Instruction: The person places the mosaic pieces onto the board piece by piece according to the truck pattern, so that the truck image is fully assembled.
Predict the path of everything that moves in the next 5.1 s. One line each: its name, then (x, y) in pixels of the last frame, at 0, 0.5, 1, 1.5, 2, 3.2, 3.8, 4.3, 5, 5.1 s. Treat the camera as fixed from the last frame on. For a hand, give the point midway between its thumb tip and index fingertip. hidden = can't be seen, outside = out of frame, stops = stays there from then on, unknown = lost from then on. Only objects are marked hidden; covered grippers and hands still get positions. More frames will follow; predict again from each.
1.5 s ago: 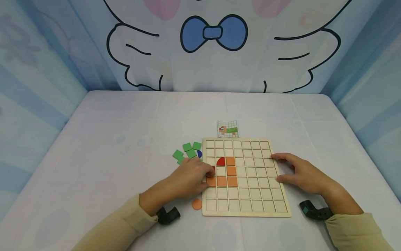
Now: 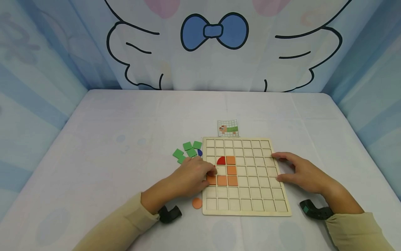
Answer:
left hand: (213, 179) (213, 179) (212, 180) (212, 180) (211, 179) (208, 172) (182, 158) (179, 152) stops

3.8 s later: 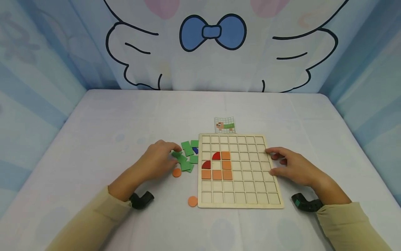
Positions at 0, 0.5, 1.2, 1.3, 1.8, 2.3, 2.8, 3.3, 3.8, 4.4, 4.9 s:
green square tile: (177, 153) (177, 154) (176, 152) (175, 152) (176, 151) (178, 150) (189, 152) (201, 159) (213, 165) (225, 169) (232, 171)
left hand: (181, 157) (178, 152) (177, 150) (176, 150) (176, 150) (178, 151) (190, 153) (200, 160) (212, 166) (224, 167) (231, 171)

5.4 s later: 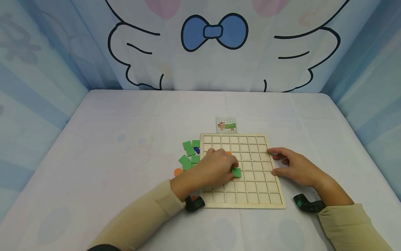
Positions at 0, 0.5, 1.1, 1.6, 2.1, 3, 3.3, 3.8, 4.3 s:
left hand: (236, 171) (238, 172) (240, 173) (238, 171) (226, 161) (199, 145) (195, 144) (190, 144) (189, 144)

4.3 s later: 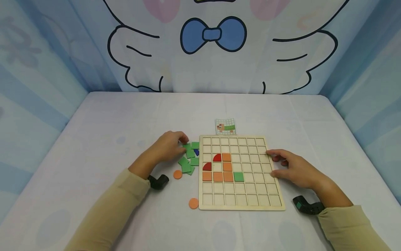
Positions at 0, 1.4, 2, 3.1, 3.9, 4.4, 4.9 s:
green square tile: (187, 147) (186, 147) (186, 146) (191, 145) (213, 154) (228, 162) (236, 167)
left hand: (188, 146) (187, 146) (186, 146) (191, 144) (214, 154) (228, 160) (236, 165)

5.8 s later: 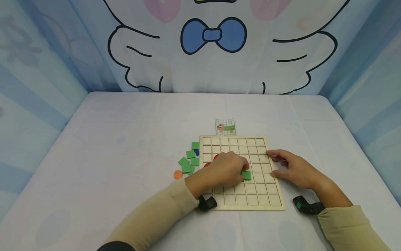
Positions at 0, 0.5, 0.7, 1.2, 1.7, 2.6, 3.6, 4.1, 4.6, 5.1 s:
left hand: (246, 172) (248, 174) (249, 174) (249, 174) (238, 168) (212, 160) (189, 162) (190, 167) (189, 166) (186, 164)

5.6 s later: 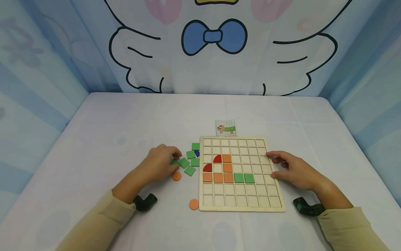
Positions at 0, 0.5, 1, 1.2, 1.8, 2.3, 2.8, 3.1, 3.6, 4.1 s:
green square tile: (174, 162) (172, 162) (171, 162) (172, 162) (172, 161) (173, 165) (173, 164) (173, 163) (173, 159) (182, 156)
left hand: (181, 161) (175, 161) (173, 161) (173, 161) (173, 159) (173, 162) (173, 162) (173, 161) (172, 159) (182, 156)

